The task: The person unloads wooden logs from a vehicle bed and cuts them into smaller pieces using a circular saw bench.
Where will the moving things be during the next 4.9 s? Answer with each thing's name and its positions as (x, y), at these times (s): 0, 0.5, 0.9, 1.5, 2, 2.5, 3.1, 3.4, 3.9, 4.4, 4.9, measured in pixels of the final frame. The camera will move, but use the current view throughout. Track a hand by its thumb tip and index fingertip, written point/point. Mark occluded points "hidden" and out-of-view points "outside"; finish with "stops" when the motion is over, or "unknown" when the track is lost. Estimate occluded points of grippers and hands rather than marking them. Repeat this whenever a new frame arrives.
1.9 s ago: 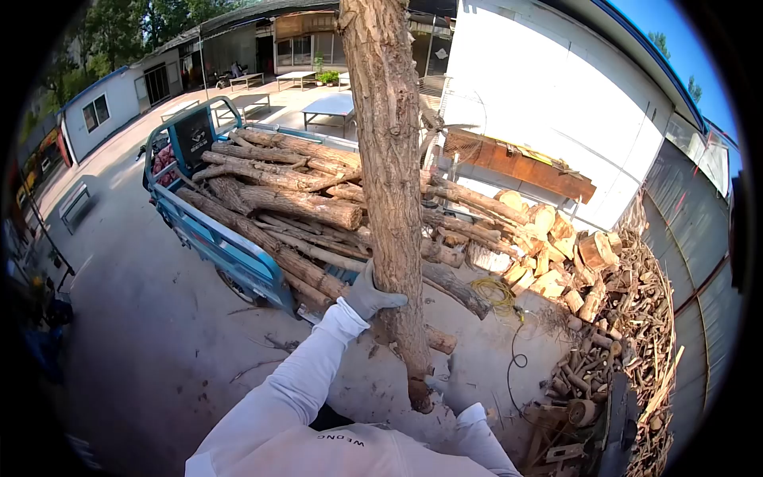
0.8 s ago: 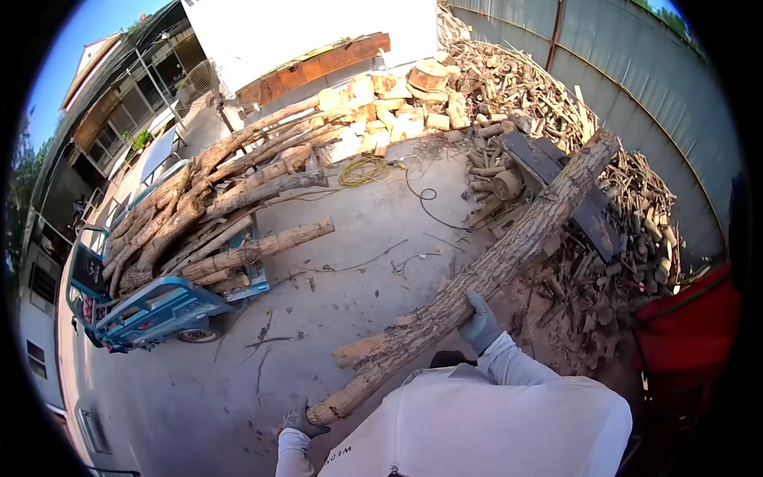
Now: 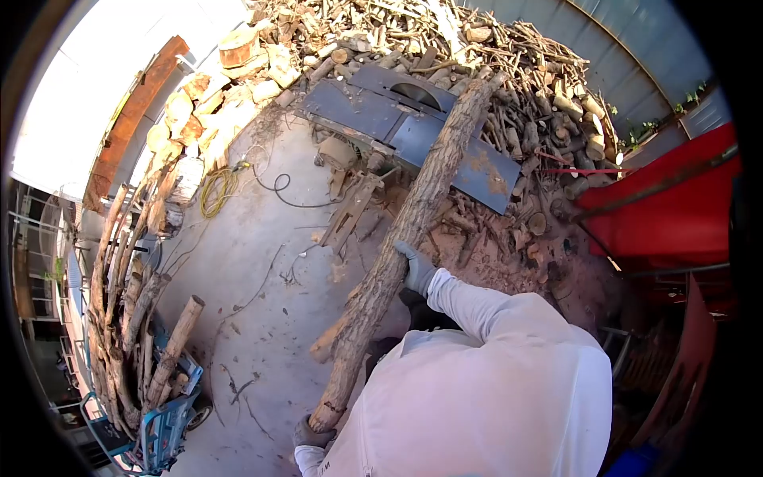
long forked log with rough bark: (403, 242) (390, 224) (382, 216) (372, 211) (366, 209) (361, 208) (354, 205) (352, 207) (353, 205) (354, 203) (383, 221)
left hand: (336, 432)/(313, 417) (325, 415)/(299, 402) (316, 407)/(292, 396) (305, 400)/(279, 387) (299, 398)/(276, 384) (297, 395)/(275, 382) (290, 391)/(270, 377) (289, 393)/(270, 378) (288, 391)/(271, 376) (279, 391)/(269, 373) (307, 399)/(291, 383)
right hand: (397, 243)/(389, 242) (385, 221)/(377, 223) (375, 215)/(367, 218) (361, 210)/(355, 213) (355, 206)/(351, 210) (352, 205)/(347, 209) (343, 199)/(339, 203) (344, 201)/(339, 203) (342, 196)/(339, 202) (340, 197)/(342, 203) (372, 220)/(371, 217)

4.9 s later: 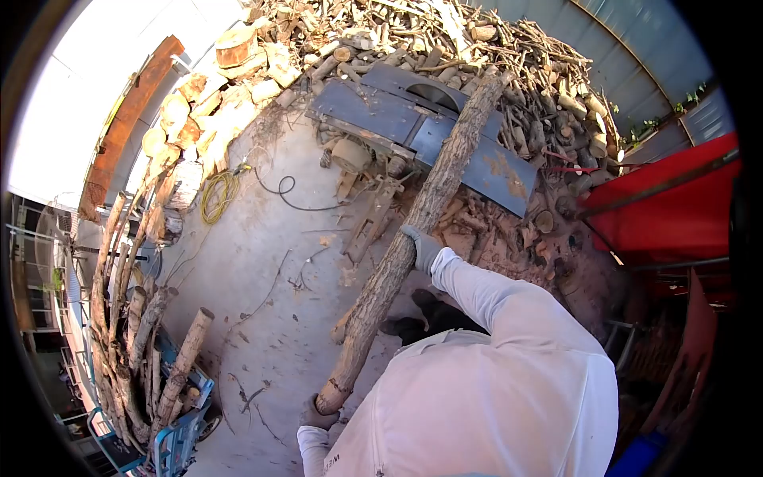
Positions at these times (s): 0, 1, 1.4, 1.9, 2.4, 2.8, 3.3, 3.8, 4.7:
long forked log with rough bark: (414, 231) (403, 224) (398, 220) (415, 233) (415, 223) (421, 222) (421, 214) (415, 207) (406, 199)
left hand: (339, 414)/(320, 398) (306, 407)/(299, 390) (298, 404)/(286, 386) (313, 393)/(296, 376) (329, 369)/(311, 350) (337, 372)/(317, 353) (341, 364)/(321, 345) (335, 359)/(315, 340) (325, 354)/(307, 336)
right hand: (403, 232)/(401, 228) (395, 220)/(393, 225) (379, 213)/(397, 224) (411, 219)/(412, 227) (416, 216)/(410, 213) (422, 209)/(420, 210) (419, 203)/(430, 203) (407, 199)/(433, 204) (394, 195)/(418, 202)

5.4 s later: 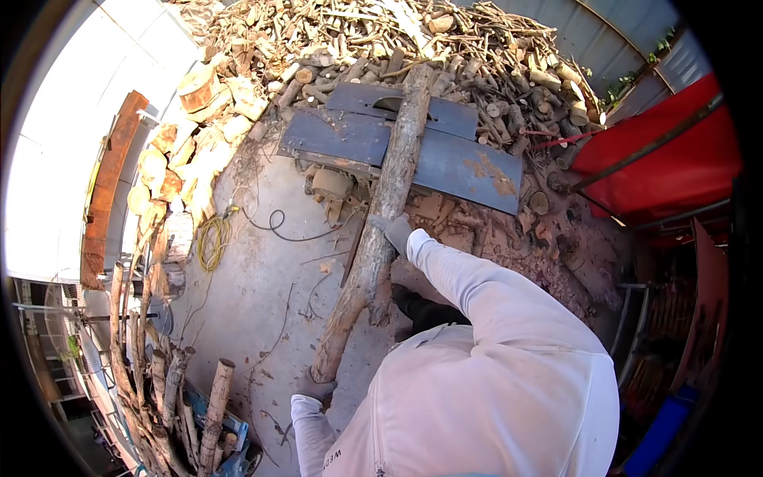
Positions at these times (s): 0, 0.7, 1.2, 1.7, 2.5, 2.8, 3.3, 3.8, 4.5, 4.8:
long forked log with rough bark: (385, 218) (406, 225) (413, 232) (423, 228) (413, 228) (407, 225) (403, 221) (397, 226) (394, 234) (395, 239)
left hand: (336, 382)/(317, 369) (359, 389)/(347, 373) (363, 391)/(341, 375) (369, 390)/(344, 366) (374, 390)/(353, 369) (374, 388)/(352, 370) (370, 385)/(354, 370) (370, 388)/(362, 370) (369, 396)/(373, 384) (380, 404)/(376, 386)
right hand: (382, 217)/(397, 216) (402, 225)/(414, 226) (414, 230)/(411, 227) (419, 234)/(431, 230) (413, 229)/(403, 232) (406, 225)/(400, 226) (392, 223)/(403, 234) (371, 241)/(395, 227) (387, 242)/(412, 235) (389, 241)/(383, 243)

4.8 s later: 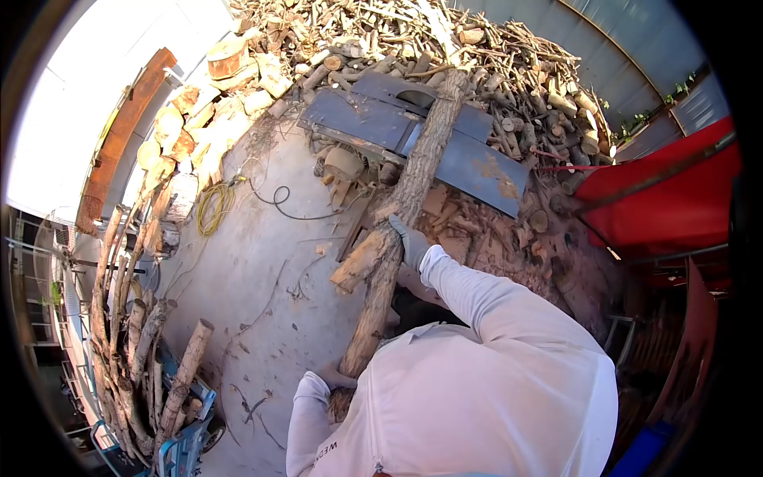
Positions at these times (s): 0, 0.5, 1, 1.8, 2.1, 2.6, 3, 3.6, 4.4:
long forked log with rough bark: (401, 217) (423, 220) (437, 210) (428, 189) (422, 185) (413, 181) (405, 179) (398, 179) (398, 183)
left hand: (359, 381)/(357, 364) (375, 371)/(349, 347) (383, 362)/(355, 336) (397, 344)/(370, 328) (391, 344)/(367, 329) (378, 340)/(357, 323) (370, 337)/(353, 322) (362, 337)/(348, 320) (357, 334)/(335, 315)
right hand: (395, 217)/(388, 220) (425, 217)/(413, 212) (436, 188)/(428, 191) (412, 217)/(408, 219) (408, 214)/(403, 217) (395, 208)/(392, 213) (387, 204)/(385, 208) (380, 202)/(378, 208) (380, 205)/(376, 208)

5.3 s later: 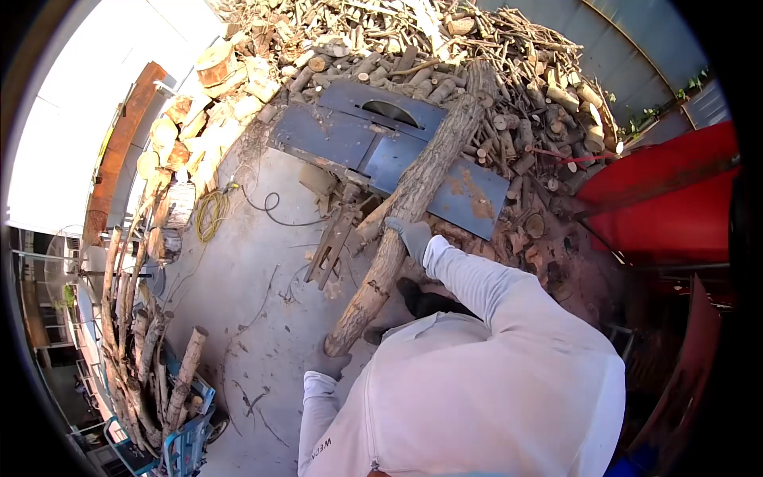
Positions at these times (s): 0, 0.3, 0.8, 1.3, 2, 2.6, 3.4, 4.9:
long forked log with rough bark: (408, 209) (403, 217) (409, 192) (397, 192) (382, 186) (373, 183) (340, 194) (424, 188)
left hand: (347, 352)/(328, 333) (344, 359)/(330, 339) (368, 324)/(343, 302) (363, 330)/(343, 314) (353, 322)/(333, 308) (345, 316)/(326, 303) (322, 307)/(307, 295) (386, 289)/(355, 260)
right hand: (386, 226)/(391, 229) (385, 221)/(390, 226) (395, 217)/(395, 214) (376, 232)/(377, 228) (363, 223)/(362, 224) (353, 218)/(354, 218) (325, 206)/(328, 208) (422, 203)/(419, 186)

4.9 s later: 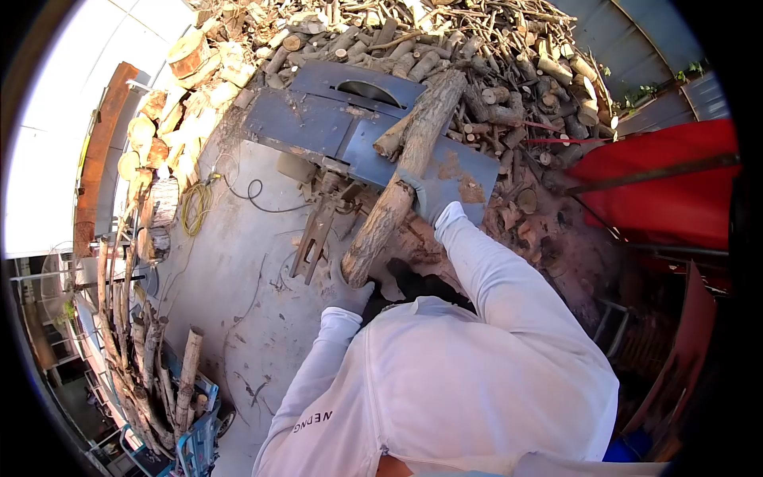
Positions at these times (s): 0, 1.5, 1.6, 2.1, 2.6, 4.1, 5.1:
long forked log with rough bark: (407, 176) (386, 155) (386, 151) (374, 149) (362, 147) (410, 177) (352, 161)
left hand: (371, 286)/(337, 258) (365, 265)/(346, 251) (362, 265)/(344, 252) (354, 260)/(335, 245) (343, 254)/(325, 243) (371, 279)/(368, 262) (295, 235)/(320, 238)
right hand: (405, 193)/(401, 174) (359, 201)/(358, 204) (358, 199)/(358, 201) (347, 198)/(350, 200) (334, 208)/(339, 196) (380, 215)/(382, 214) (326, 197)/(323, 198)

